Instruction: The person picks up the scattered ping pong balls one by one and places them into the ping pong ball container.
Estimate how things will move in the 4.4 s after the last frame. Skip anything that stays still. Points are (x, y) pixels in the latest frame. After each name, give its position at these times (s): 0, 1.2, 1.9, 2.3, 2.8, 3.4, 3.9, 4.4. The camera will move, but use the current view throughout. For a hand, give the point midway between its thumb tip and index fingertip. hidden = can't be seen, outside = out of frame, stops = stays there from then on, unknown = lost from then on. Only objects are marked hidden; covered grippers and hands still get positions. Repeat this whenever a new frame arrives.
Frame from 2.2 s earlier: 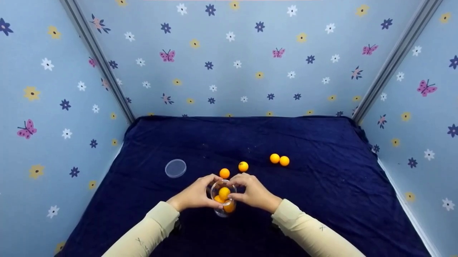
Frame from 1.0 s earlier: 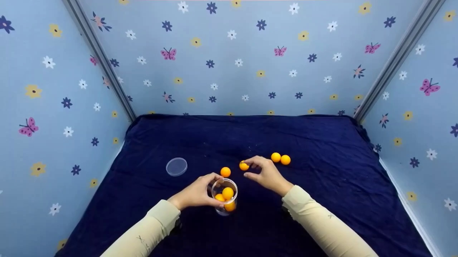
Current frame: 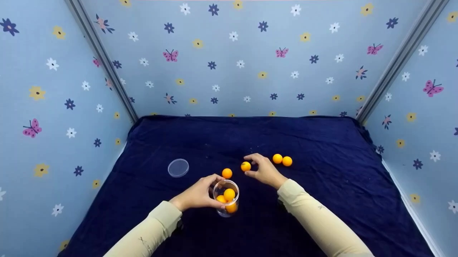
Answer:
right hand: (240, 162) (239, 162) (238, 163) (239, 162) (239, 159) (237, 160) (235, 163) (233, 169)

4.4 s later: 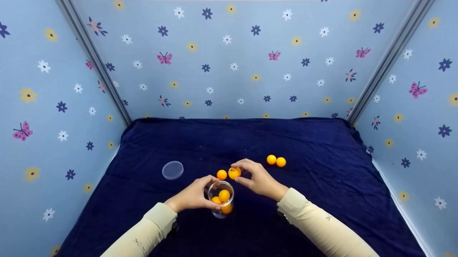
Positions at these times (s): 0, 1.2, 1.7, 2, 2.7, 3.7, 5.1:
orange ping pong ball: (235, 173) (228, 189) (225, 194) (224, 194) (218, 202) stops
right hand: (227, 169) (223, 187) (220, 191) (219, 190) (223, 186) (241, 170) (259, 161)

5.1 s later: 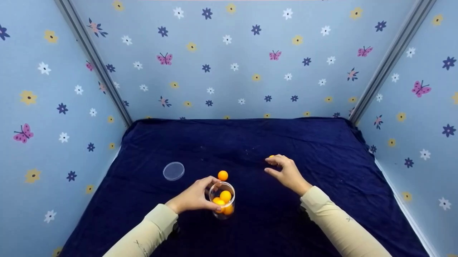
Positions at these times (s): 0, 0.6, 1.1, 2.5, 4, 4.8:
orange ping pong ball: (282, 162) (282, 162) (282, 162) (282, 162) (280, 156) (268, 158)
right hand: (260, 162) (268, 160) (273, 160) (275, 158) (273, 154) (262, 155)

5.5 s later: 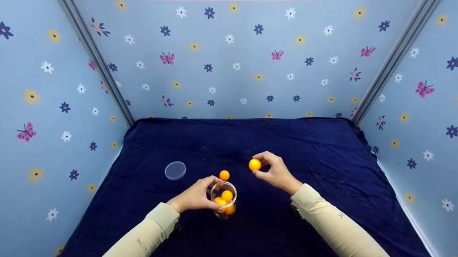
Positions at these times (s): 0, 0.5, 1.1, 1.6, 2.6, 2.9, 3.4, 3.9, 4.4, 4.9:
orange ping pong ball: (255, 165) (243, 171) (236, 178) (232, 182) (229, 186) (227, 189) (225, 190) (223, 192) (222, 192) (219, 193)
right hand: (248, 162) (237, 168) (229, 175) (225, 179) (224, 184) (222, 186) (220, 187) (219, 189) (219, 189) (221, 186)

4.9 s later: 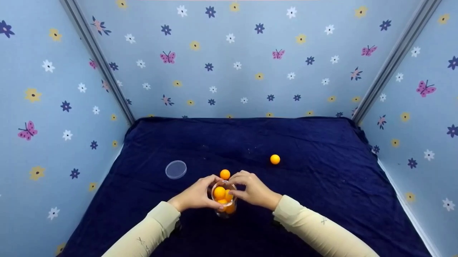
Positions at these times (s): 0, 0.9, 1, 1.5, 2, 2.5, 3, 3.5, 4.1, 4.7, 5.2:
right hand: (222, 185) (231, 177) (232, 176) (236, 174) (239, 173) (242, 171) (244, 169) (247, 168) (252, 167) (258, 166) (262, 166)

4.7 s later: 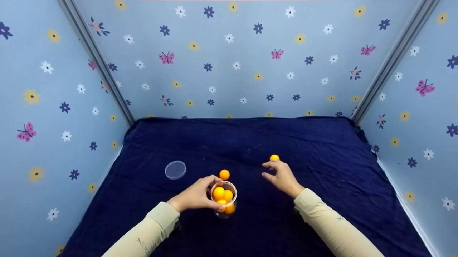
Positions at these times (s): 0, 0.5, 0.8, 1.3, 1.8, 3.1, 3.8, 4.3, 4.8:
right hand: (257, 166) (261, 166) (263, 165) (266, 164) (267, 161) (269, 155) stops

